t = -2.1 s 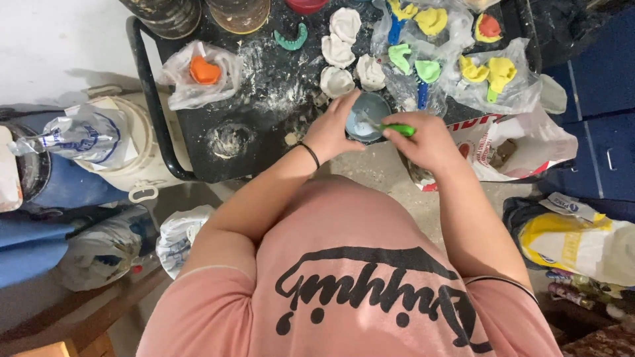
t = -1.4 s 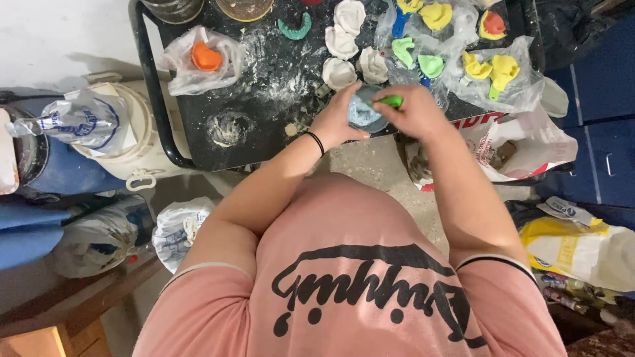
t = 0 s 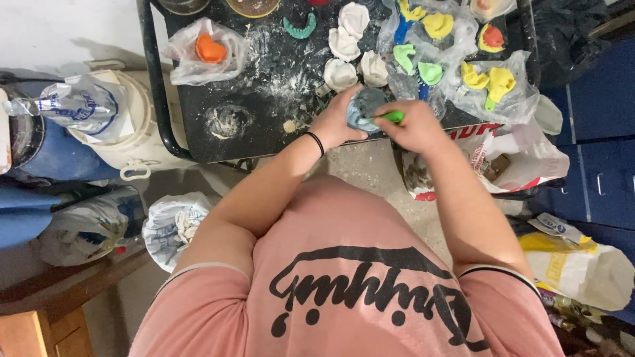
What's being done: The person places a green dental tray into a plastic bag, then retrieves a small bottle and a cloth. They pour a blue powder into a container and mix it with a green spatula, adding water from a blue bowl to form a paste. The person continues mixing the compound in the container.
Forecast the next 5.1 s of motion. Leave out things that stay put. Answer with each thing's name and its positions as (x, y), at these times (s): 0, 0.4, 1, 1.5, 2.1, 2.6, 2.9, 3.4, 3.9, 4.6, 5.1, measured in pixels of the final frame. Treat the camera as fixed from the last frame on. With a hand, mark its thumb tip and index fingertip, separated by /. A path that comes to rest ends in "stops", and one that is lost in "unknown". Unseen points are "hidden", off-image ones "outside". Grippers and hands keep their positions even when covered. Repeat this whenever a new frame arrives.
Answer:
blue rubber mixing bowl: (367, 110) (366, 110) (367, 109) (367, 109) (365, 108) (367, 108) (365, 109) (368, 107) (369, 108) (390, 117) (386, 91)
green spatula: (382, 117) (378, 115) (386, 94) (393, 108) (378, 100) (391, 99) (376, 100) (395, 95) (396, 103) (391, 88) (403, 98)
left hand: (368, 132)/(359, 85) (368, 131)/(358, 86) (367, 130)/(358, 85) (366, 132)/(358, 86) (368, 129)/(358, 86) (367, 130)/(358, 85) (368, 129)/(357, 84) (367, 129)/(359, 84) (362, 133)/(355, 78) (385, 77)/(394, 100) (372, 60)/(387, 60)
right hand: (375, 123)/(373, 119) (371, 120)/(370, 114) (375, 102)/(376, 97) (384, 118)/(383, 114) (366, 109)/(366, 105) (382, 106)/(381, 99) (363, 108)/(363, 104) (385, 101)/(383, 98) (404, 92)/(403, 94) (426, 73)/(405, 72) (427, 108)/(430, 118)

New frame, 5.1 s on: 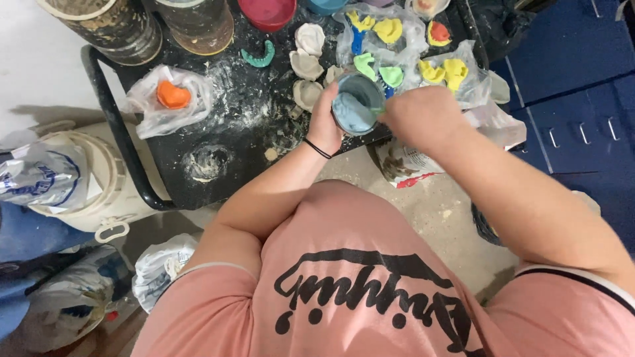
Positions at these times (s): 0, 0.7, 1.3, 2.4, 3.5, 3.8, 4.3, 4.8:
blue rubber mixing bowl: (357, 104) (357, 109) (362, 119) (357, 118) (362, 124) (362, 121) (355, 120) (353, 119)
green spatula: (377, 110) (375, 104) (377, 108) (368, 132) (379, 114) (379, 112) (389, 123) (415, 131)
left hand: (339, 79)/(352, 75) (336, 83)/(351, 92) (345, 93)/(354, 104) (340, 96)/(349, 103) (347, 98)/(354, 107) (345, 96)/(355, 105) (335, 94)/(350, 105) (330, 91)/(344, 98)
right hand: (401, 115)/(406, 124) (404, 107)/(407, 121) (405, 103)/(406, 111) (395, 129)/(394, 142) (393, 111)/(405, 119) (400, 108)/(406, 118) (406, 126)/(408, 119) (435, 135)/(425, 130)

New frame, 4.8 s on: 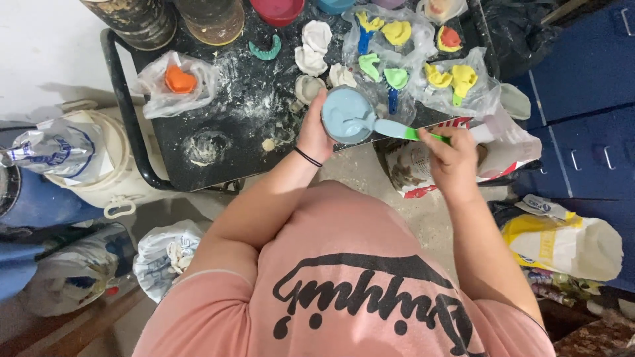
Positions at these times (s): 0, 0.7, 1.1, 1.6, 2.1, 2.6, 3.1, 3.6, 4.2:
green spatula: (411, 133) (399, 129) (394, 125) (390, 119) (377, 122) (382, 121) (376, 119) (379, 122) (373, 120)
left hand: (326, 85)/(341, 94) (316, 101)/(331, 98) (333, 127)/(328, 105) (338, 135)/(326, 109) (328, 136)/(319, 110) (325, 129)/(316, 107) stops
right hand: (431, 139)/(420, 132) (409, 133)/(397, 148) (406, 125)/(386, 137) (402, 120)/(383, 130) (387, 127)/(368, 133) (391, 124)/(371, 133) (384, 126)/(368, 135) (389, 128)/(369, 138) (382, 127)/(363, 136)

